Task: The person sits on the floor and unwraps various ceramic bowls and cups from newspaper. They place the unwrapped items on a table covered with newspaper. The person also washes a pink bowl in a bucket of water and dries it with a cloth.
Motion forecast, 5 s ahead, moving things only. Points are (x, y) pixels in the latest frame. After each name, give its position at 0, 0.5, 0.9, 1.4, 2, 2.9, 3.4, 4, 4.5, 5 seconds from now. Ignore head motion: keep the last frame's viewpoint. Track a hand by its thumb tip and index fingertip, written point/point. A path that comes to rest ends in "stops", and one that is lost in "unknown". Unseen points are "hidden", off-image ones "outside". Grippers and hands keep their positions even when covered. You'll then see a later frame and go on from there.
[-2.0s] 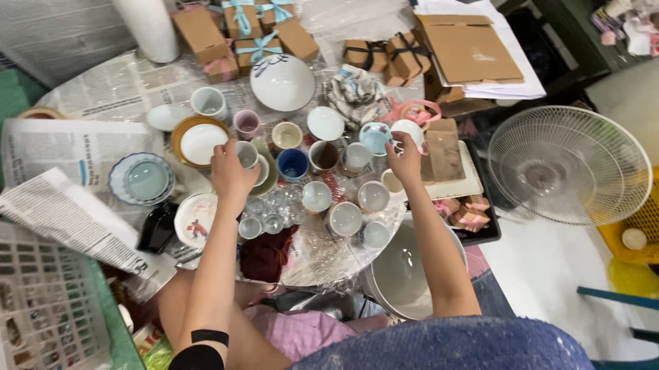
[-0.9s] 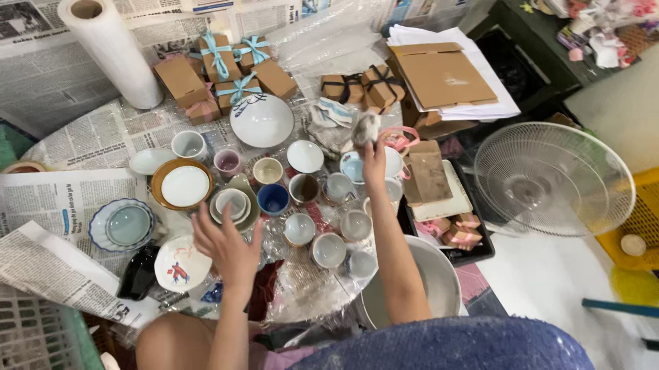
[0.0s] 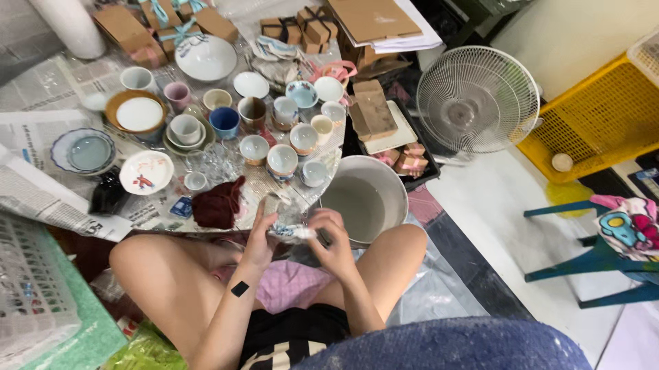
cream teacup: hidden hidden hidden hidden hidden (260, 200) (259, 190) (258, 193) (258, 192) (263, 129)
newspaper sheet with blue headline: (290, 222) (283, 228) (285, 235) (281, 231) (279, 218) (216, 219) (189, 200) (173, 196) (170, 193) (155, 190)
left hand: (274, 215)/(271, 192) (264, 202)/(271, 187) (276, 218)/(273, 199) (262, 214)/(259, 202) (275, 219)/(262, 199) (204, 209)/(195, 204) (170, 210)/(154, 204) (154, 212)/(136, 208) (150, 212)/(131, 208) (139, 210)/(121, 208)
right hand: (302, 239)/(306, 230) (294, 234)/(292, 224) (303, 226)/(304, 224) (314, 218)/(319, 217) (290, 211)/(297, 195) (272, 203)/(272, 190) (268, 195)/(275, 185) (273, 199)/(276, 188) (269, 197)/(271, 189) (275, 125)/(281, 119)

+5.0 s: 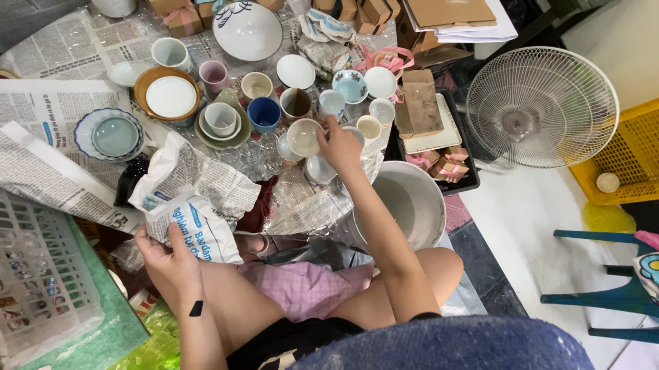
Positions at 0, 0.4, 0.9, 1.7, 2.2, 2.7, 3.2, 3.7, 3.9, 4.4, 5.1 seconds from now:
newspaper sheet with blue headline: (191, 200) (180, 181) (190, 105) (192, 117) (193, 122) (192, 121) (182, 114) hidden hidden hidden hidden
newspaper sheet with light blue stripe: (326, 41) (326, 41) (326, 41) (343, 27) (344, 39) (346, 37) (351, 20) (343, 164) (363, 208) (402, 241) (358, 209)
left hand: (174, 226)/(157, 222) (158, 208)/(138, 202) (165, 127)/(143, 118) (174, 134)/(161, 133) (174, 138)/(159, 136) (173, 138)/(159, 137) (166, 136)/(139, 133) (301, 187)/(298, 173) (342, 218)/(331, 190) (345, 246)/(353, 246) (348, 264)/(348, 255)
right hand: (318, 132)/(325, 126) (305, 131)/(311, 125) (336, 85)/(339, 87) (351, 46)/(363, 32) (351, 54)/(347, 49) (362, 52)/(374, 42) (379, 36)/(379, 33) (378, 174)/(379, 162) (399, 218)/(408, 198) (434, 245)/(429, 230) (412, 238)/(415, 221)

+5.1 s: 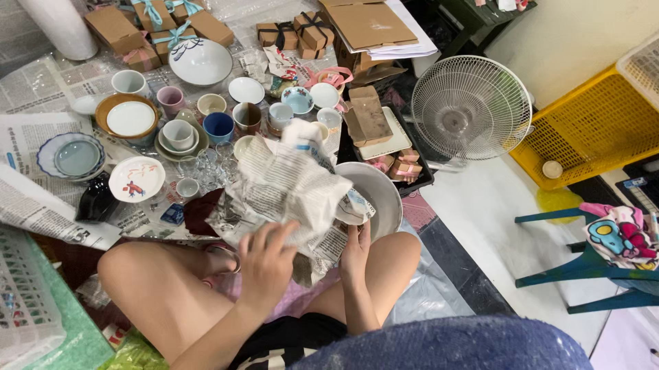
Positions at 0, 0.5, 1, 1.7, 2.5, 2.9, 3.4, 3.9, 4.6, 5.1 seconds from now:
newspaper sheet with blue headline: hidden hidden (253, 267) (253, 267) (169, 207) (169, 208) (171, 206) (147, 203) (137, 202) (257, 207)
white floral saucer: hidden hidden (256, 218) (261, 217) (276, 157) (273, 160) (272, 163) (269, 198) (255, 210) (253, 205)
newspaper sheet with light blue stripe: (293, 195) (302, 219) (330, 213) (305, 272) (284, 229) (283, 231) (279, 234) (300, 256) (292, 262) (274, 192)
left hand: (289, 245)/(287, 237) (280, 221)/(279, 220) (225, 214)/(230, 211) (230, 214)/(241, 209) (150, 222)/(151, 215) (155, 222)/(152, 215) (164, 218)/(157, 212) (138, 224)/(130, 217) (131, 226)/(120, 218) (270, 241)/(238, 201)
right hand: (353, 222)/(356, 208) (334, 225)/(334, 210) (365, 223)/(365, 212) (288, 222)/(281, 230) (295, 169)/(292, 180) (294, 169)/(291, 182) (291, 173)/(283, 181) (296, 206)/(292, 207) (280, 214)/(285, 228) (301, 177)/(286, 173)

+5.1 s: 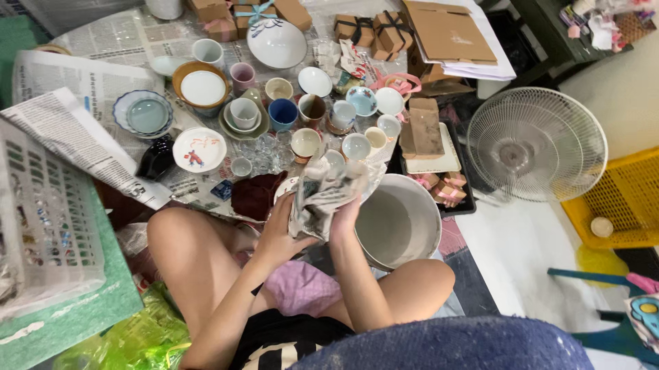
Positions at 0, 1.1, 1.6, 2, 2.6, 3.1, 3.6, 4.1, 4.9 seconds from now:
newspaper sheet with blue headline: (314, 206) outside hidden hidden hidden hidden hidden hidden hidden
newspaper sheet with light blue stripe: (332, 193) outside outside hidden hidden hidden hidden hidden hidden
newspaper sheet with red and green print: (341, 62) (341, 62) (341, 62) (341, 62) (361, 68) (352, 65) (385, 65) (329, 209) (352, 253)
left hand: (317, 241)/(296, 195) (43, 241)/(14, 220) (14, 245)/outside (252, 146)/(247, 116) (319, 132)/(320, 117) (318, 128)/(319, 114) (313, 137)/(312, 118) (299, 202)/(302, 193) (305, 233)/(298, 215)
right hand: (356, 182)/(342, 174) outside (217, 143)/(207, 138) (387, 115)/(385, 109) (365, 90)/(379, 83) (372, 77)/(380, 76) (405, 82)/(412, 79) (348, 222)/(355, 207) (374, 251)/(372, 235)

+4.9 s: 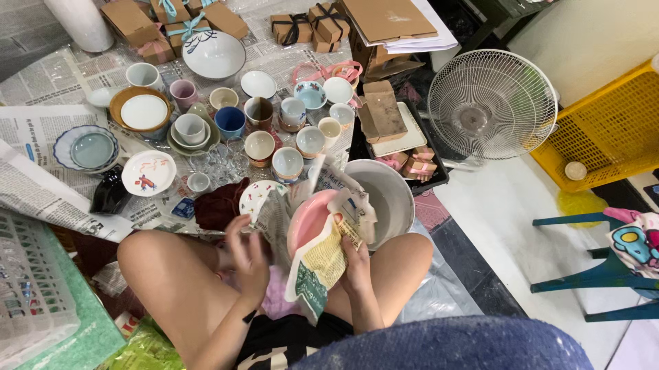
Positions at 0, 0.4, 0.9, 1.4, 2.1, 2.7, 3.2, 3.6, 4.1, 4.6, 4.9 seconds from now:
newspaper sheet with red and green print: (321, 245) (324, 243) (390, 206) (333, 78) outside outside outside hidden hidden hidden hidden
pink bowl: (312, 221) (308, 225) (232, 201) (200, 208) (131, 268) (101, 331) (121, 307) (276, 246) (353, 235) (411, 240) (416, 237)
left hand: (271, 237)/(261, 220) (302, 255)/(298, 231) (218, 219)/(219, 213) (185, 225)/(183, 213) (110, 303)/(106, 292) (72, 351)/(69, 334) (99, 330)/(103, 318) (255, 266)/(249, 242) (297, 248)/(302, 235) (307, 254)/(310, 238) (277, 261)/(278, 242)
right hand: (346, 238)/(342, 223) (360, 235)/(353, 224) (413, 208)/(411, 201) (341, 99)/(345, 88) outside outside (128, 275)/(114, 248) (297, 245)/(294, 239) (370, 246)/(366, 240) (412, 262)/(424, 251) (418, 258)/(428, 249)

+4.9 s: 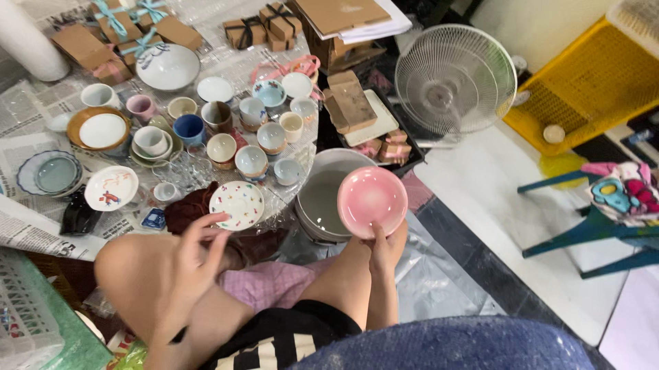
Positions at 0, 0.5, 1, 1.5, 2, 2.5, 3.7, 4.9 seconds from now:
pink bowl: (372, 202) (375, 194) (420, 208) (414, 202) (357, 180) hidden (353, 188) (352, 185)
left hand: (223, 237)/(221, 219) (229, 237)/(232, 223) (296, 216)/(301, 210) (276, 220)/(282, 214) (347, 167)/(346, 162) (345, 167)/(346, 165) (340, 182)/(333, 178) (349, 185)/(353, 181)
right hand: (375, 222)/(386, 212) (379, 213)/(381, 208) (426, 227)/(426, 223) (415, 219)/(421, 214) (369, 181)/(383, 178) (337, 196)/(338, 189) (370, 181)/(372, 187) (350, 187)/(356, 175)

